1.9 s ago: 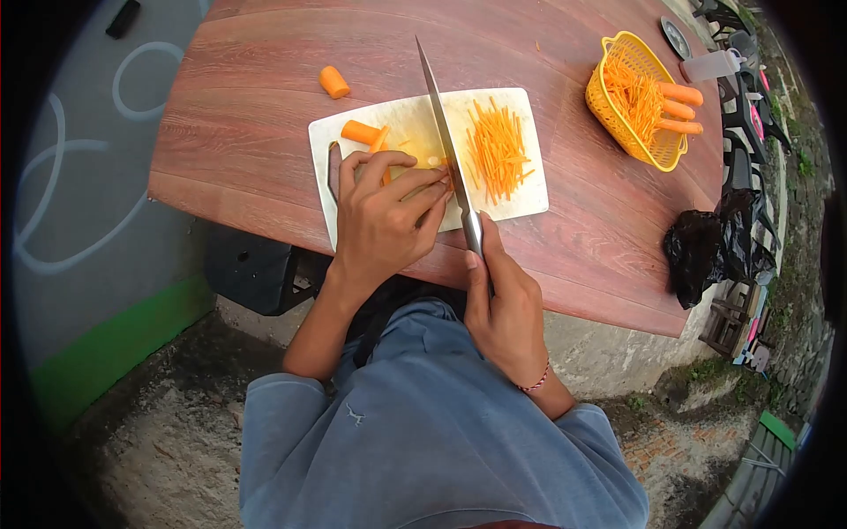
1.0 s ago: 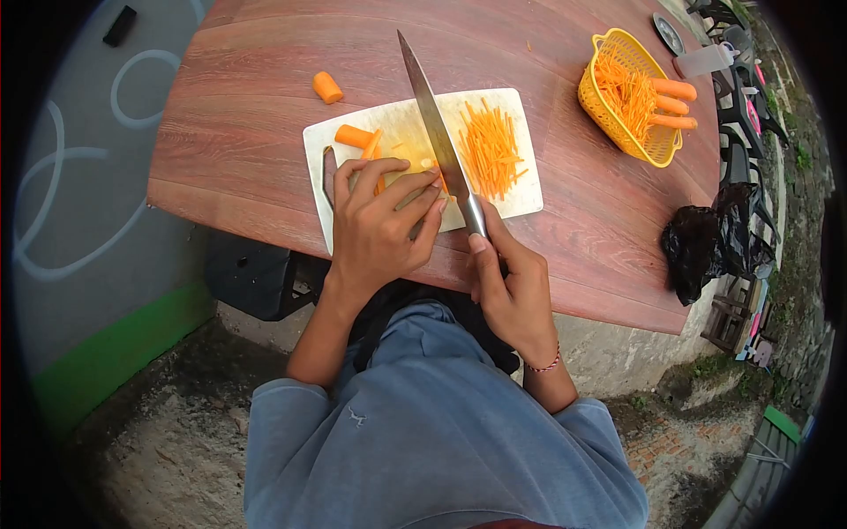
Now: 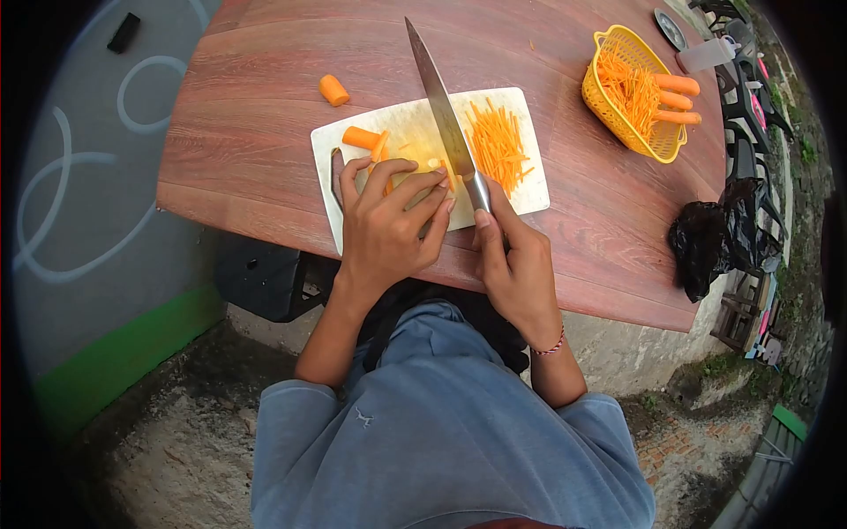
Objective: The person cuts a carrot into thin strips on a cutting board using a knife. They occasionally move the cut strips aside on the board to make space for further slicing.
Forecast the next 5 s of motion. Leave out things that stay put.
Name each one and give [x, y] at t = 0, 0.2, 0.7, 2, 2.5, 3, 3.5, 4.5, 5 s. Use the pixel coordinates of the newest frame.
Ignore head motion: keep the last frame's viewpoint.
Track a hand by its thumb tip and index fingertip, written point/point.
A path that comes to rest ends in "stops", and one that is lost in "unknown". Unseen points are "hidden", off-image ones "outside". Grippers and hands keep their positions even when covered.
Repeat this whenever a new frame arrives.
large steel kitchen knife: [458, 148] [476, 149] [457, 168] [477, 157] [448, 174] [479, 159] [466, 169] [457, 172] [456, 173]
flat carrot slice: hidden hidden hidden hidden [382, 185] [385, 182] [397, 187] [443, 182] [445, 182]
left hand: [444, 205]/[441, 190] [445, 205]/[442, 190] [445, 204]/[440, 188] [445, 205]/[442, 190] [408, 200]/[412, 178] [388, 199]/[378, 166] [395, 193]/[402, 178] [440, 204]/[434, 189] [437, 199]/[436, 187]
right hand: [476, 218]/[483, 180] [490, 225]/[496, 188] [480, 248]/[482, 210] [494, 227]/[499, 188] [472, 247]/[476, 207] [495, 229]/[498, 193] [487, 238]/[491, 198] [482, 240]/[484, 200] [479, 244]/[482, 207]

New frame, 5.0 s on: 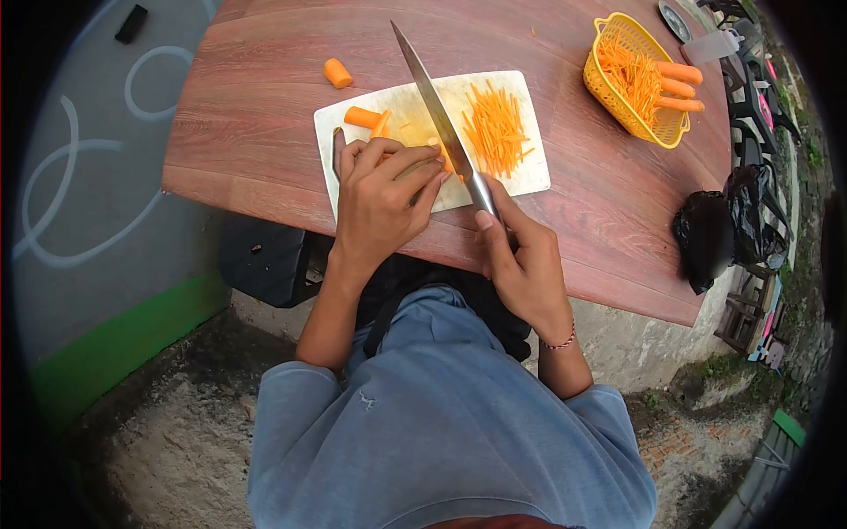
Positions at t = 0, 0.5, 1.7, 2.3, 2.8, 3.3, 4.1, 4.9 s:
large steel kitchen knife: [455, 151] [451, 159] [450, 155] [442, 139] [455, 142] [452, 159] [444, 126] [449, 157]
right hand: [478, 221]/[482, 185] [472, 232]/[480, 187] [471, 229]/[477, 188] [460, 203]/[469, 163] [477, 208]/[481, 176] [472, 233]/[477, 194] [462, 190]/[471, 154] [469, 234]/[476, 193]

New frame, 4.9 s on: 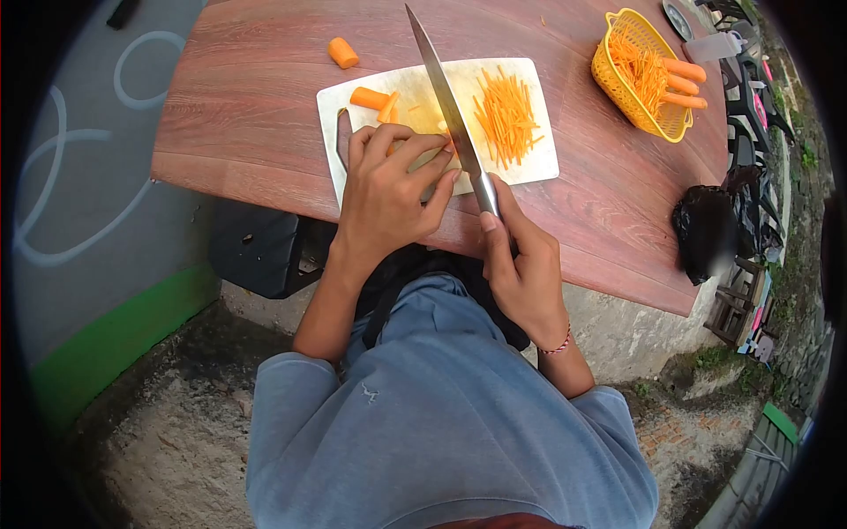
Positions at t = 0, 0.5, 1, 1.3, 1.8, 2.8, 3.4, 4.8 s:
large steel kitchen knife: [462, 142] [460, 145] [456, 133] [466, 120] [489, 125] [494, 123] [494, 123] [468, 138]
flat carrot slice: hidden hidden hidden hidden [399, 145] [399, 145] [471, 151] [457, 147]
left hand: [450, 176]/[446, 153] [450, 176]/[446, 153] [449, 173]/[446, 153] [450, 172]/[446, 154] [450, 176]/[462, 145] [386, 159]/[368, 134] [462, 149]/[455, 136] [451, 160]/[446, 153]
right hand: [482, 221]/[488, 179] [480, 221]/[489, 178] [470, 206]/[482, 160] [486, 183]/[492, 147] [503, 195]/[506, 160] [510, 189]/[510, 157] [509, 190]/[510, 156] [489, 207]/[491, 175]

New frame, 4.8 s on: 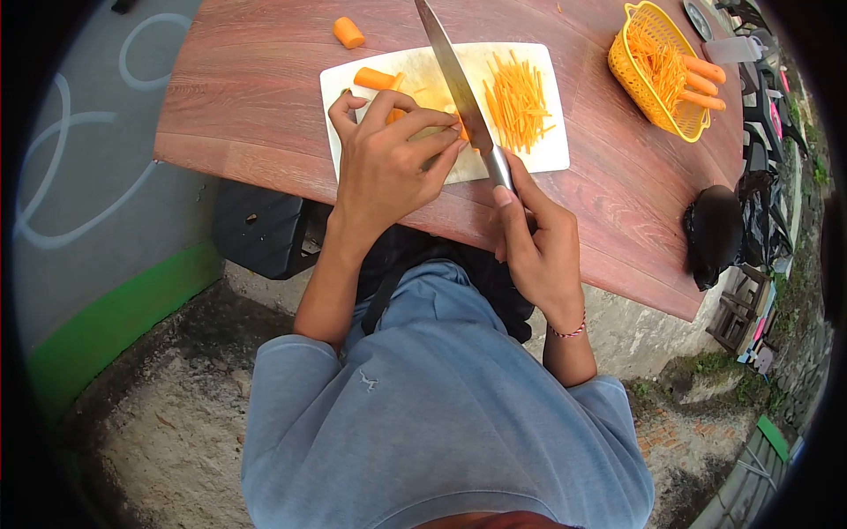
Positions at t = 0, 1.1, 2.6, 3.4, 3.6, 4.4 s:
large steel kitchen knife: [475, 123] [481, 108] [473, 136] [480, 88] [498, 98] [480, 136]
left hand: [456, 145]/[451, 137] [452, 154]/[451, 142] [451, 157]/[449, 144] [451, 159]/[451, 144] [451, 159]/[452, 143] [443, 158]/[455, 138]
right hand: [494, 195]/[498, 162] [497, 174]/[502, 144] [479, 218]/[494, 178] [489, 150]/[500, 118] [505, 169]/[514, 136] [485, 221]/[497, 179]

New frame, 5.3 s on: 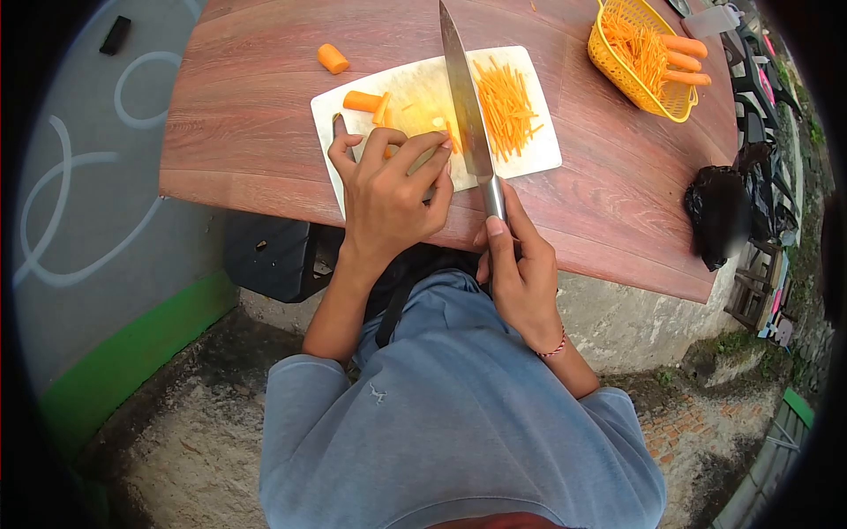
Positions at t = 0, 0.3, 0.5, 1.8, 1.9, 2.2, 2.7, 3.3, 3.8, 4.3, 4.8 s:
large steel kitchen knife: [476, 144] [484, 136] [497, 127] [464, 142] [457, 135] [447, 132] [447, 142] [452, 114] [449, 139] [440, 135] [452, 114]
flat carrot slice: [451, 138] [450, 138] [449, 137] [439, 140] stops
left hand: [435, 171]/[448, 149] [436, 170]/[447, 149] [439, 169]/[445, 151] [432, 159]/[422, 150] [435, 166]/[428, 155] stops
right hand: [486, 223]/[491, 182] [493, 214]/[500, 176] [505, 202]/[514, 163] [484, 215]/[488, 175] [479, 209]/[482, 168] [470, 206]/[472, 168] [471, 213]/[472, 174] [475, 178]/[473, 146] [473, 207]/[473, 170] [463, 200]/[469, 159] [473, 177]/[478, 141]

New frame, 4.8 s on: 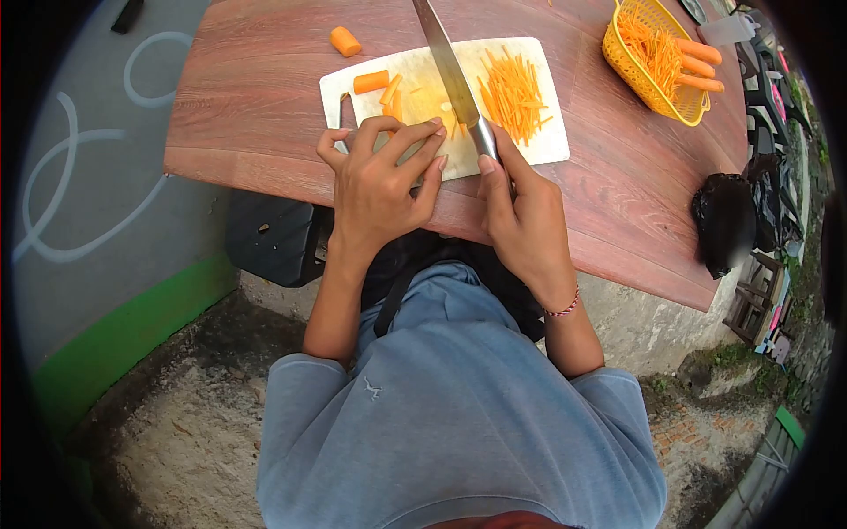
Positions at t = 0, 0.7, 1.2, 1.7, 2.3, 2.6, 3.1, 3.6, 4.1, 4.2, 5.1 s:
large steel kitchen knife: [463, 101] [463, 65] [472, 115] [503, 105] [496, 105] [495, 99] [530, 113] [618, 142] [609, 138] [604, 137] [488, 130]
pile of thin carrot strips: [513, 95] [513, 95] [513, 95] [521, 93] [551, 100] [551, 100] [544, 98] [518, 89] stops
left hand: [436, 162]/[437, 140] [445, 165]/[450, 136] [431, 163]/[443, 140] [438, 155]/[453, 117] [522, 165]/[508, 102] [535, 163]/[520, 87] [527, 168]/[531, 94] [557, 169]/[560, 121] [565, 166]/[552, 111] [543, 153]/[537, 116] [373, 139]/[365, 102]
right hand: [481, 165]/[488, 130] [477, 124]/[483, 95] [491, 185]/[491, 145] [519, 176]/[531, 133] [528, 192]/[537, 148] [521, 193]/[530, 147] [553, 213]/[567, 173] [613, 204]/[617, 177] [609, 204]/[611, 176] [608, 206]/[609, 177] [521, 217]/[518, 179]

